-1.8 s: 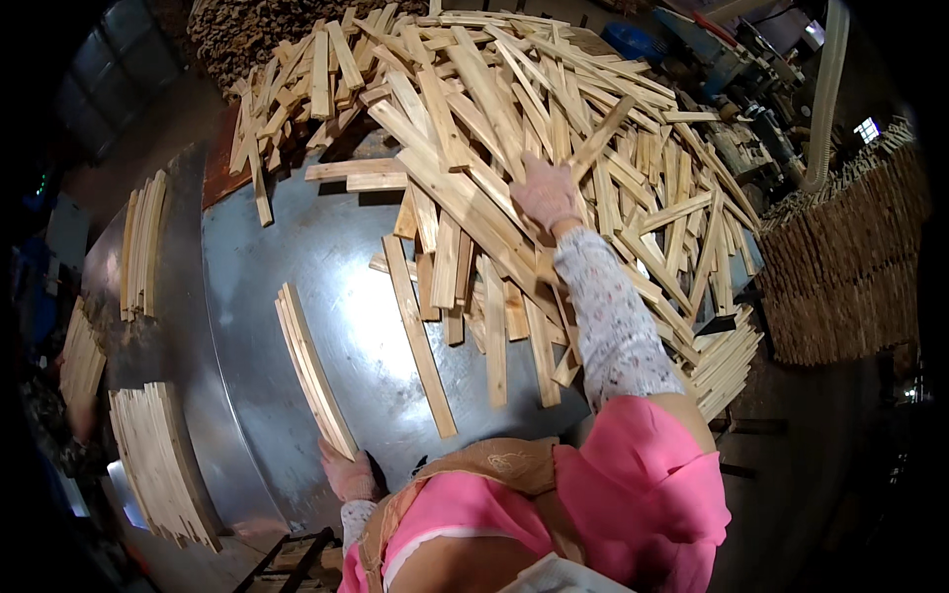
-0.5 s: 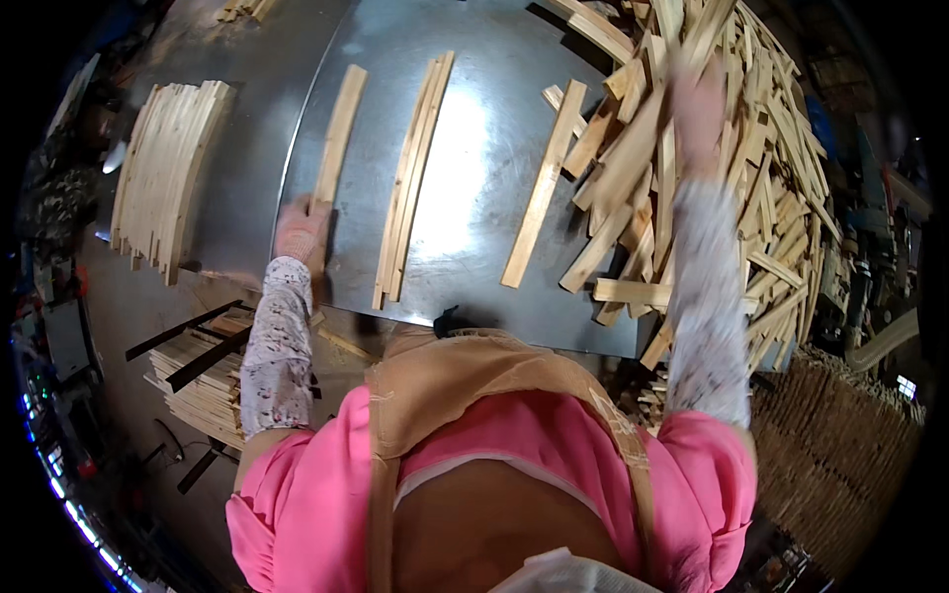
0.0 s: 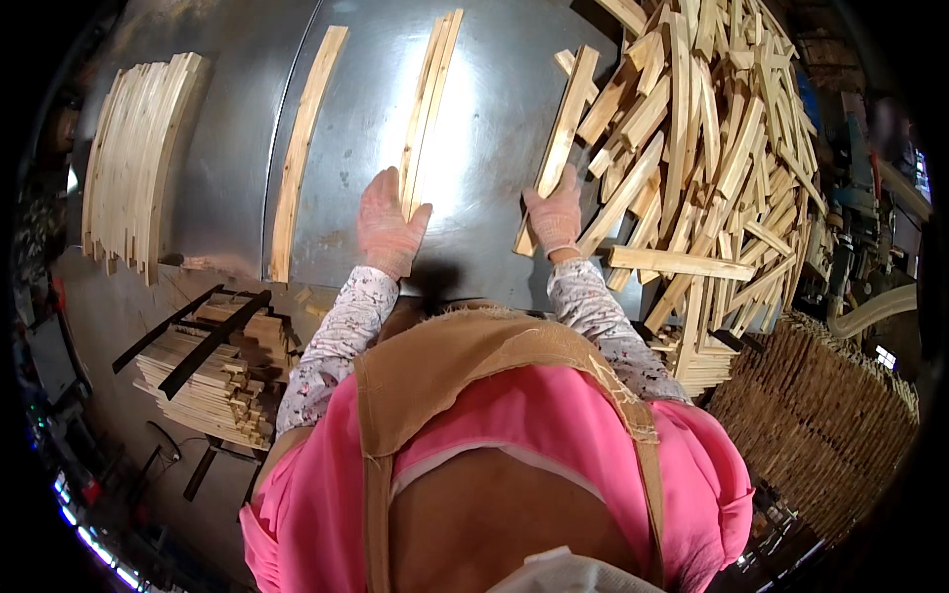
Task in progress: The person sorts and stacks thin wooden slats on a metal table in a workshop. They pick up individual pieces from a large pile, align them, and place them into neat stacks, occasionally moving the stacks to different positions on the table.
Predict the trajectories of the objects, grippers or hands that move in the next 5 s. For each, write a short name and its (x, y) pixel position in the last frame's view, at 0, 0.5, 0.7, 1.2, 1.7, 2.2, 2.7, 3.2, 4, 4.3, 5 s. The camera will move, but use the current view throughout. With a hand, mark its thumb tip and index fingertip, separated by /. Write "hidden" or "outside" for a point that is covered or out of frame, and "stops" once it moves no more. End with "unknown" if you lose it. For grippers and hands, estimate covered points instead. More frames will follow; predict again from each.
wooden slat: (559, 145) (444, 122) (511, 72) hidden hidden hidden hidden hidden hidden hidden hidden
wooden slat: (679, 264) (679, 264) (679, 264) (686, 262) (686, 254) outside hidden hidden hidden hidden hidden
wooden slat: hidden hidden hidden hidden (733, 298) (733, 298) (726, 328) (792, 192) (765, 161) (757, 170) (789, 182)
wooden slat: hidden hidden hidden hidden (711, 178) (711, 178) (711, 178) (707, 34) hidden hidden hidden
left hand: (427, 207)/(390, 171) (449, 126)/(459, 121) (476, 138)/(473, 123) (532, 172)/(519, 147) (659, 277)/(652, 242) outside (697, 244)/(713, 218) (721, 87)/(717, 74) outside outside (717, 57)/(708, 38)
right hand: (525, 188)/(569, 166) (451, 214)/(454, 187) (508, 143)/(503, 125) (683, 239)/(717, 250) (674, 261)/(709, 270) (700, 291)/(713, 281) (705, 349)/(717, 344) (715, 212)/(715, 195) (683, 232)/(716, 226) (681, 232)/(708, 230) (692, 229)/(717, 224)

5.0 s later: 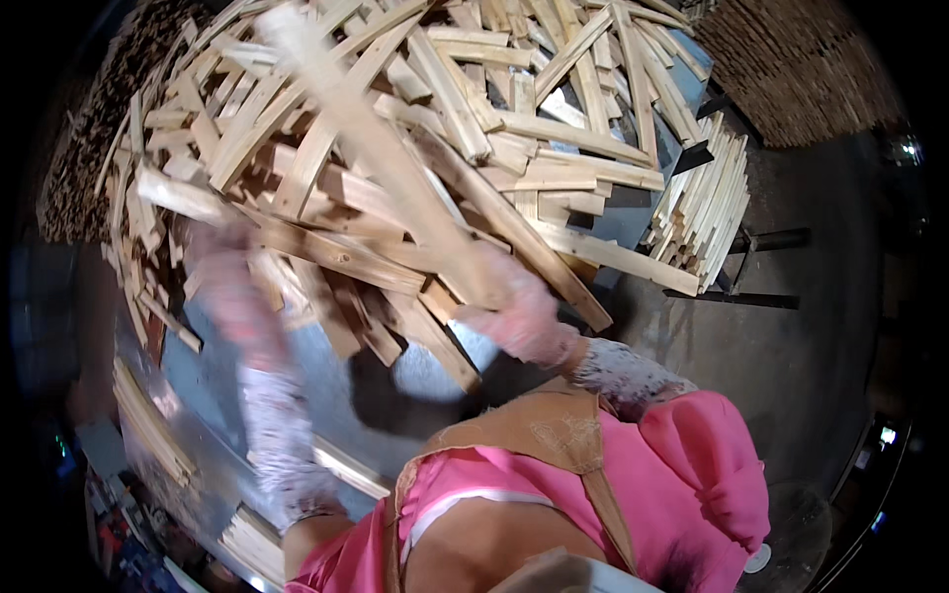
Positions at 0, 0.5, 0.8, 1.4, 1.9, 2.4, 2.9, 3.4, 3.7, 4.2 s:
bundle of wooden slats: (348, 467) (348, 467) (348, 467) (348, 467) (316, 462) (341, 455) (370, 446) (334, 479) (330, 481) (322, 487)
pair of wooden slats: (282, 234) (330, 380) (314, 492) (312, 515) (349, 529) stops
wooden slat: hidden (472, 200) (488, 182) (366, 434) (732, 187) (694, 174) hidden hidden hidden hidden
wooden slat: hidden hidden hidden hidden hidden hidden (528, 239) (316, 383) (338, 451) (323, 459)
wooden slat: hidden hidden (238, 331) (238, 331) (238, 331) (238, 331) (238, 331) (238, 331) (238, 331) (282, 392)
left hand: (237, 230)/(226, 212) (360, 366)/(342, 360) (329, 472)/(328, 466) (343, 510)/(324, 512) (371, 468)/(335, 475) (387, 468)/(359, 477) (406, 435)/(375, 455) (400, 483)/(370, 490) (406, 484)/(376, 492) (406, 490)/(379, 494)
right hand: (456, 323)/(474, 248) (543, 275)/(552, 235) (554, 315)/(564, 269) (438, 460)/(432, 436) (724, 226)/(726, 213) (697, 197)/(697, 191) (595, 251)/(573, 220) (367, 440)/(366, 419) (360, 453)/(356, 434) (335, 417)/(335, 399)

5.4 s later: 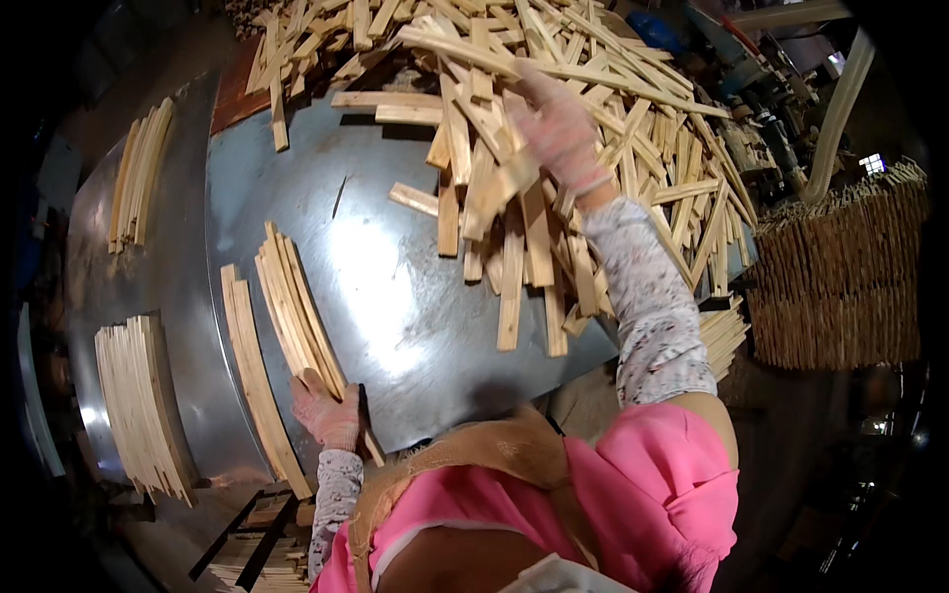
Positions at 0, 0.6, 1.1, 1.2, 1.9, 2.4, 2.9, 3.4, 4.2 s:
bundle of wooden slats: (301, 326) (312, 344) (312, 344) (312, 344) (309, 360) (302, 352) (298, 343) (316, 353) (303, 367)
knotty wooden slat: (243, 371) (243, 371) (243, 371) (243, 371) (243, 371) (243, 371) (243, 371) (250, 368) (231, 396)
pair of wooden slats: (489, 62) (483, 52) (463, 113) (459, 173) (339, 346) hidden hidden hidden hidden
left hand: (348, 388)/(301, 371) (571, 274)/(548, 254) (495, 210)/(478, 201) (477, 208)/(477, 205) (379, 404)/(325, 388) (379, 408)/(327, 390) (363, 405)/(325, 396) (293, 431)/(260, 422) (258, 431)/(254, 406)
right hand: (495, 119)/(503, 84) (530, 67)/(515, 40) (469, 136)/(459, 114) (463, 195)/(452, 171) (566, 190)/(595, 175) (399, 287)/(402, 261) (263, 228)/(272, 216) (339, 352)/(358, 323) (324, 358)/(343, 315)

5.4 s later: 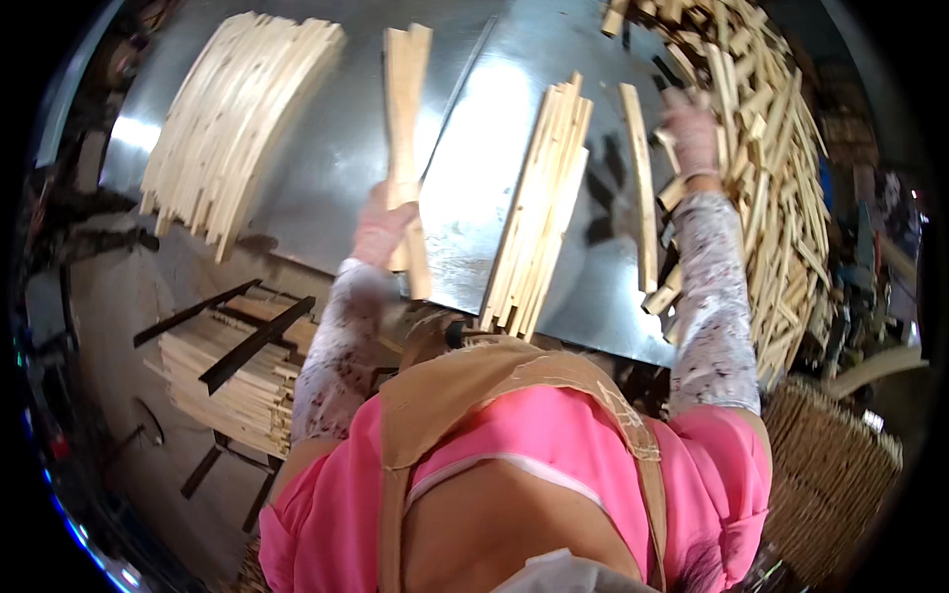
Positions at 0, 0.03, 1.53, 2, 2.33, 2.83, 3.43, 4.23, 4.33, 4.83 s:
bundle of wooden slats: (537, 200) (537, 200) (562, 216) (550, 226) (635, 240) (687, 303) (566, 228) (554, 237) (553, 234) (561, 223)
knotty wooden slat: (403, 156) (382, 149) (371, 174) (371, 174) (371, 174) hidden hidden hidden hidden hidden
wooden slat: (642, 185) (641, 183) hidden (658, 295) (762, 393) (716, 385) hidden hidden hidden hidden
left hand: (411, 206)/(387, 184) (402, 208)/(373, 186) (513, 236)/(501, 212) (511, 242)/(481, 211) (573, 261)/(569, 226) (668, 319)/(680, 289) (501, 294)/(465, 280) (525, 258)/(489, 224) (528, 260)/(497, 231) (487, 238)/(457, 218)
right hand: (656, 110)/(664, 109) (643, 131)/(655, 124) (572, 119)/(561, 106) (650, 305)/(640, 296) (736, 395)/(742, 393) (712, 385)/(707, 385) (660, 391)/(654, 382) (551, 238)/(556, 241) (555, 241)/(557, 244) (532, 224)/(579, 194)

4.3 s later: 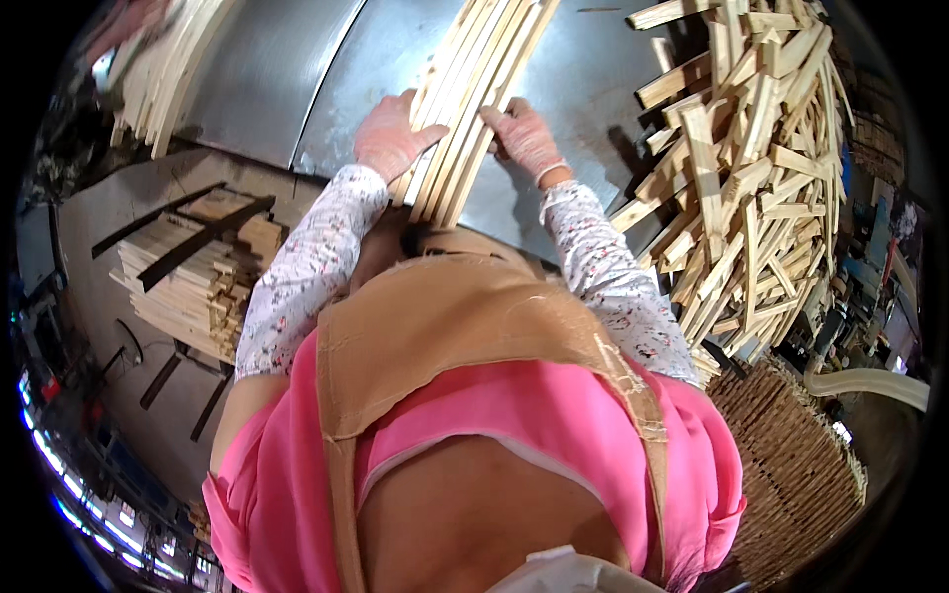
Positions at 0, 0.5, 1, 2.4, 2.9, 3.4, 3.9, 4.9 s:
bundle of wooden slats: (467, 96) (485, 88) (416, 64) (327, 46) (347, 18) stops
small bundle of wooden slats: hidden (419, 40) (368, 42) outside outside outside stops
wooden slat: hidden hidden hidden hidden (697, 161) (601, 160) hidden hidden
wooden slat with dark patch: hidden hidden hidden hidden hidden (750, 227) (724, 202) (614, 163)
left hand: (448, 133)/(420, 103) (402, 108)/(375, 89) (400, 96)/(372, 72) (271, 77)/(252, 34) (282, 53)/(259, 22) (522, 127)/(549, 89) unknown
right hand: (484, 113)/(495, 122) (453, 90)/(524, 65) (410, 65)/(454, 49) (300, 26)/outside (699, 228)/(736, 229) (623, 195)/(643, 160) (710, 208)/(711, 205) (599, 170)/(603, 148)

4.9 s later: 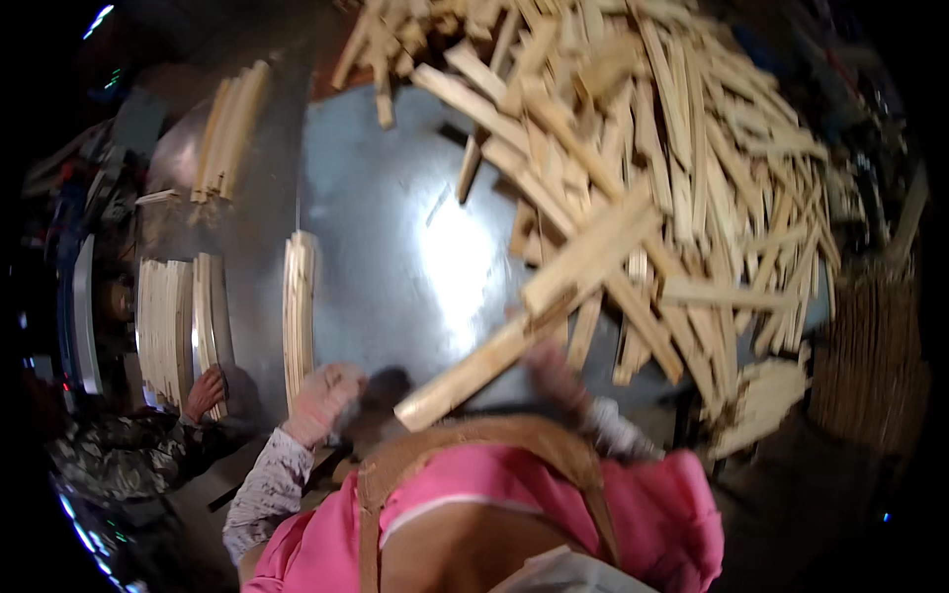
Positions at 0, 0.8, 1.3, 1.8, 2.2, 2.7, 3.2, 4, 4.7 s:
wooden slat with dark patch: (504, 348) (326, 71) hidden hidden hidden hidden hidden hidden hidden
wooden slat: (590, 252) (590, 252) (590, 263) (537, 267) (356, 357) (367, 335) (356, 306) (363, 340) (361, 321)
pair of wooden slats: hidden (603, 290) (603, 290) (583, 309) (523, 265) (382, 331) (368, 303) (369, 331) (369, 312)
wooden slat: hidden hidden hidden hidden hidden hidden (567, 167) (438, 242) (382, 303)
left hand: (354, 388)/(364, 384) (286, 216)/(292, 196) (574, 280)/(594, 215) (447, 325)/(465, 285) (363, 372)/(368, 353) (400, 358)/(379, 352) (412, 332)/(381, 308) (456, 352)/(440, 336) (392, 372)/(373, 362)
right hand: (504, 356)/(498, 335) (529, 339)/(532, 323) (715, 277)/(737, 300) (666, 373)/(676, 345) (617, 368)/(625, 341) (396, 398)/(414, 373) (605, 244)/(628, 205) (533, 152)/(562, 128) (403, 370)/(416, 335)

